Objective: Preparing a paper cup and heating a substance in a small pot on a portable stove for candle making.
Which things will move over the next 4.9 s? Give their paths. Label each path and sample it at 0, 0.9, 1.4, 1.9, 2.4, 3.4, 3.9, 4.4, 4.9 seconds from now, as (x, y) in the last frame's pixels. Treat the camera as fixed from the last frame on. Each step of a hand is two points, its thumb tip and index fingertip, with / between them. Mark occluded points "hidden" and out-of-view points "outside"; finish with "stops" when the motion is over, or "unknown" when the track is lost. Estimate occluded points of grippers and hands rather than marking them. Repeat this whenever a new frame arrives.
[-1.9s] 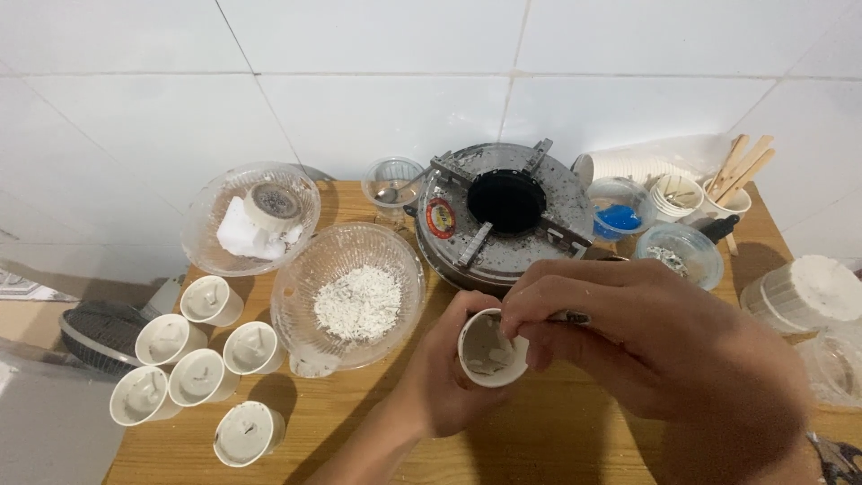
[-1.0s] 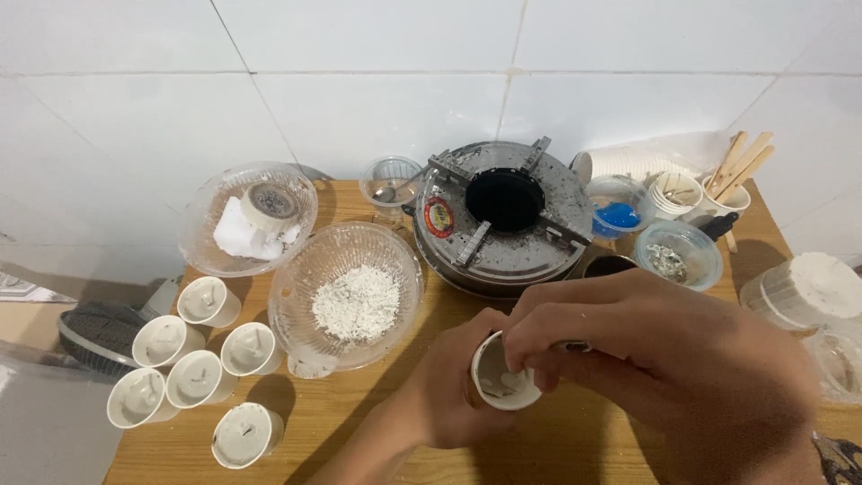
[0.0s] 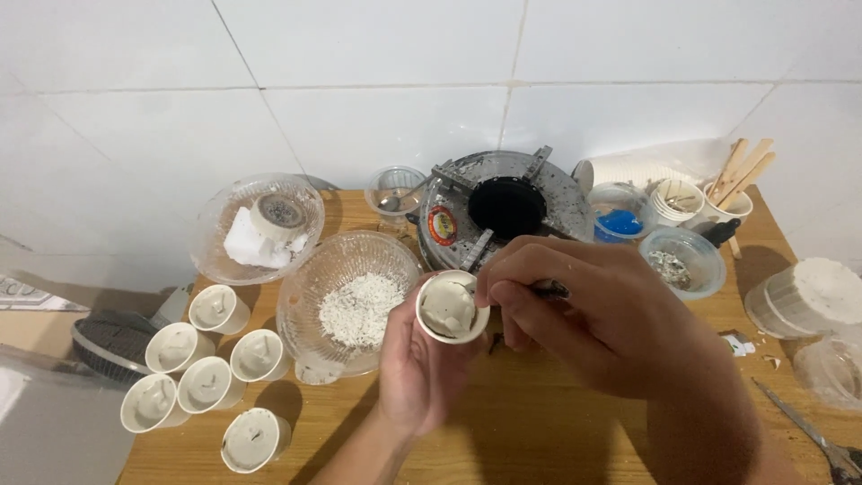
white paper cup with wax: (451, 307) (459, 334) (461, 337) (461, 346) (465, 315) (461, 322) (460, 326) stops
metal craft knife: (523, 288) (510, 308) (508, 317) (508, 329) (514, 281) (508, 297) (510, 304) stops
left hand: (416, 292)/(460, 286) (424, 283)/(468, 311) (435, 286)/(468, 318) (439, 286)/(468, 332) (436, 295)/(456, 288) (429, 283)/(456, 301) (433, 283)/(458, 311) (436, 284)/(460, 315) (440, 286)/(461, 318)
right hand: (508, 291)/(486, 304) (495, 311)/(478, 317) (494, 325)/(476, 323) (485, 343)/(479, 338) (502, 278)/(488, 289) (496, 296)/(480, 302) (497, 304)/(478, 311) (498, 307)/(485, 319) (507, 310)/(486, 317)

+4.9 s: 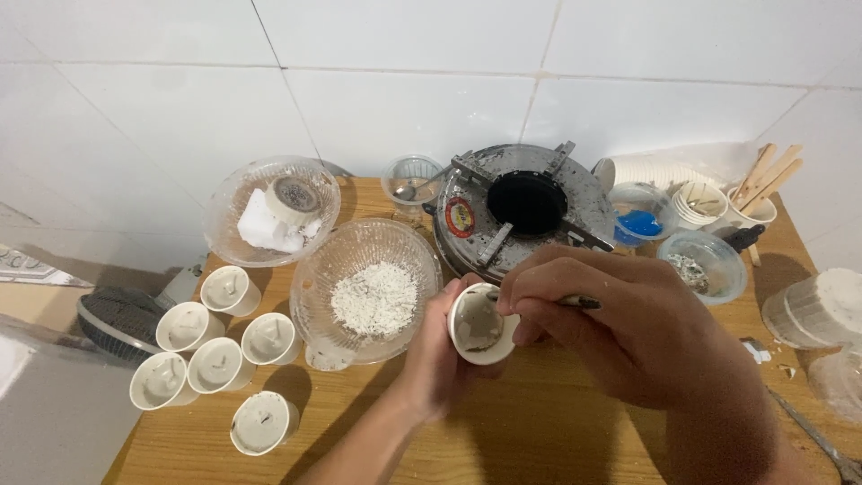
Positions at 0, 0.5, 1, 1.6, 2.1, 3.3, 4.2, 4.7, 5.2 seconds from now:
white paper cup with wax: (482, 323) (487, 330) (494, 343) (498, 355) (499, 367) (499, 368) (490, 346) (484, 333) (495, 342)
metal craft knife: (552, 302) (551, 308) (557, 319) (555, 340) (557, 359) (568, 350) (562, 310) (548, 301) (551, 312)
left hand: (461, 277)/(481, 311) (467, 283)/(488, 317) (492, 294)/(490, 334) (499, 302)/(492, 345) (513, 319)/(497, 349) (511, 315)/(492, 352) (491, 294)/(492, 347) (479, 284)/(494, 334) (495, 290)/(480, 344)
right hand: (547, 303)/(521, 310) (542, 312)/(519, 312) (532, 335)/(521, 333) (533, 358)/(527, 354) (533, 375)/(517, 373) (536, 365)/(530, 377) (542, 315)/(518, 331) (544, 308)/(521, 322) (541, 327)/(523, 336)

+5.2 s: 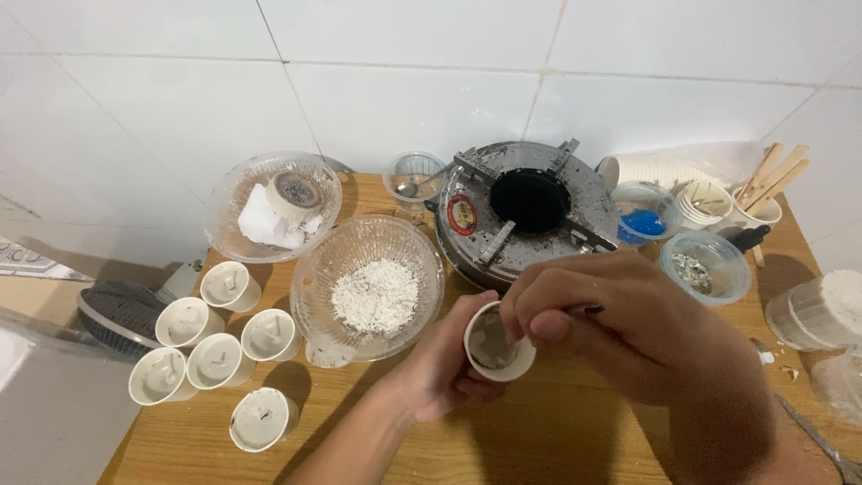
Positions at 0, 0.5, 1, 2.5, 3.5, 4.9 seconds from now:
white paper cup with wax: (498, 341) (496, 330) (490, 328) (497, 335) (492, 324) (483, 326)
metal craft knife: (558, 313) (561, 295) (555, 314) (560, 304) (558, 296) (561, 315)
left hand: (499, 289)/(483, 343) (486, 280)/(484, 332) (481, 278)/(488, 330) (491, 286)/(487, 335) (472, 272)/(489, 306) (468, 271)/(487, 304)
right hand: (548, 327)/(529, 336) (549, 296)/(543, 324) (541, 331)/(521, 335) (544, 309)/(528, 330) (552, 303)/(547, 330) (561, 341)/(538, 341)

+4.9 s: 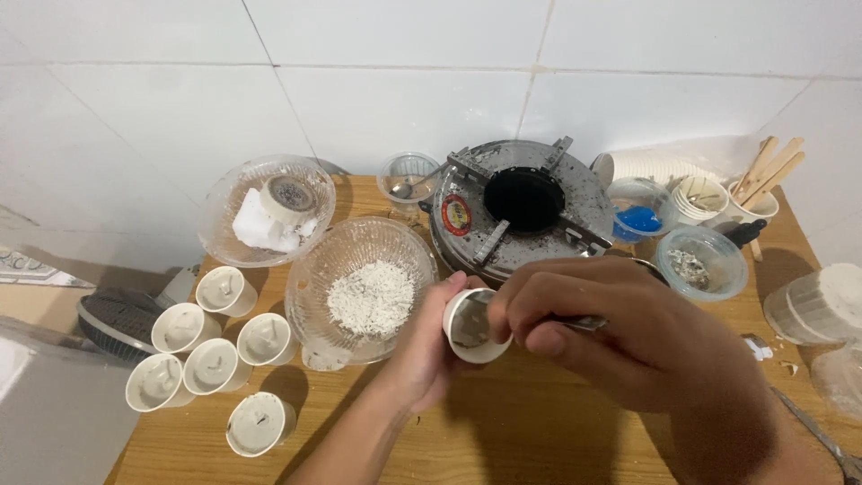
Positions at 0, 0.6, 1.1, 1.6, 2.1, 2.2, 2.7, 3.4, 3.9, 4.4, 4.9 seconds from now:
white paper cup with wax: (477, 326) (477, 303) (479, 304) (476, 303) (471, 305) (472, 307) (477, 320) (495, 338) (482, 290) (477, 310) (484, 319)
metal craft knife: (547, 315) (555, 304) (560, 298) (558, 296) (552, 277) (550, 278) (555, 289) (556, 303) (562, 261) (549, 282) (548, 293)
left hand: (460, 271)/(481, 304) (457, 268)/(487, 295) (457, 269)/(478, 290) (448, 268)/(480, 280) (441, 266)/(473, 281) (443, 267)/(473, 285) (452, 272)/(482, 301) (482, 284)/(507, 315) (441, 261)/(491, 253) (439, 264)/(485, 284) (458, 269)/(493, 305)
right hand: (545, 342)/(525, 341) (556, 325)/(544, 332) (565, 312)/(552, 327) (554, 297)/(556, 334) (537, 254)/(513, 294) (538, 255)/(514, 293) (538, 271)/(520, 305) (529, 302)/(525, 324) (552, 239)/(532, 288) (534, 263)/(516, 296) (525, 287)/(515, 308)

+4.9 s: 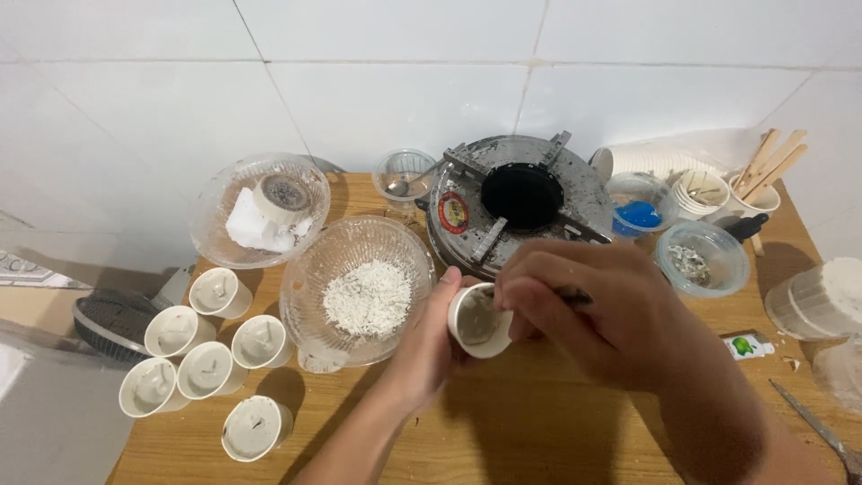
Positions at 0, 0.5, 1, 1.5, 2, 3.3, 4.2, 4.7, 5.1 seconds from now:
white paper cup with wax: (481, 319) (468, 283) (460, 301) (461, 317) (461, 290) (461, 328) (461, 311) stops
metal craft knife: (544, 295) (535, 254) (527, 268) (535, 288) (544, 256) (572, 284) (557, 332) (544, 335) (550, 334)
left hand: (454, 269)/(490, 305) (430, 270)/(464, 256) (413, 272)/(454, 280) (435, 262)/(462, 304) (421, 266)/(454, 265) (442, 277)/(476, 299) (431, 267)/(473, 299) stops
right hand: (520, 289)/(511, 310) (524, 243)/(504, 260) (506, 253)/(479, 282) (510, 279)/(486, 295) (519, 244)/(490, 270) (544, 269)/(510, 295) (540, 321)/(501, 314) (526, 327)/(492, 318) (533, 327)/(496, 319)

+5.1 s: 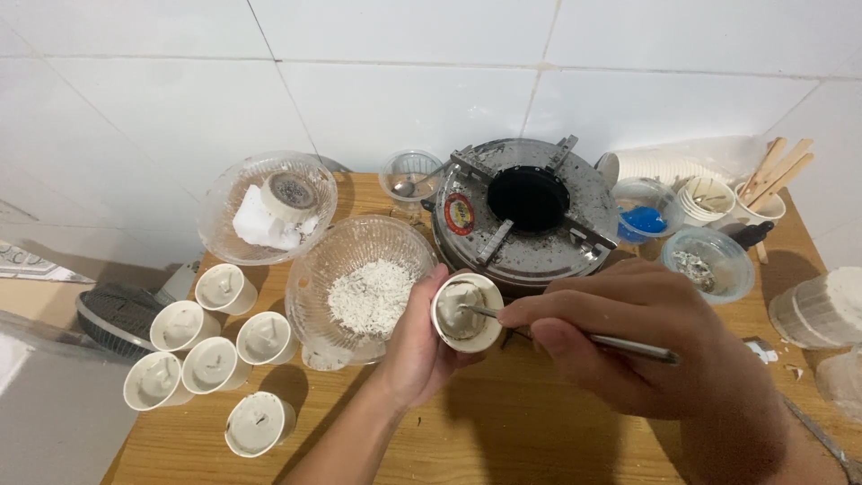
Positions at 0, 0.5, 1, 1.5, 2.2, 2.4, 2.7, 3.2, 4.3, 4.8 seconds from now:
white paper cup with wax: (467, 313) (470, 314) (467, 317) (521, 312) (529, 333) (549, 358) (554, 367) (571, 399) (593, 304) (362, 272)
metal craft knife: (566, 333) (594, 311) (675, 315) outside (748, 425) (700, 419) (672, 411) (654, 395) stops
left hand: (439, 266)/(481, 300) (444, 271)/(481, 287) (434, 282)/(483, 286) (490, 319)/(503, 289) (553, 383)/(548, 313) (557, 387)/(557, 324) (558, 378)/(561, 327) (591, 423)/(590, 365) (579, 386)/(550, 329) (550, 372)/(538, 371)
right hand: (543, 327)/(505, 318) (578, 293)/(541, 298) (672, 285)/(615, 309) outside (748, 457)/(744, 408) (685, 453)/(691, 408) (679, 443)/(688, 391) (604, 370)/(555, 349) (634, 303)/(572, 287) (364, 288)/(357, 244)

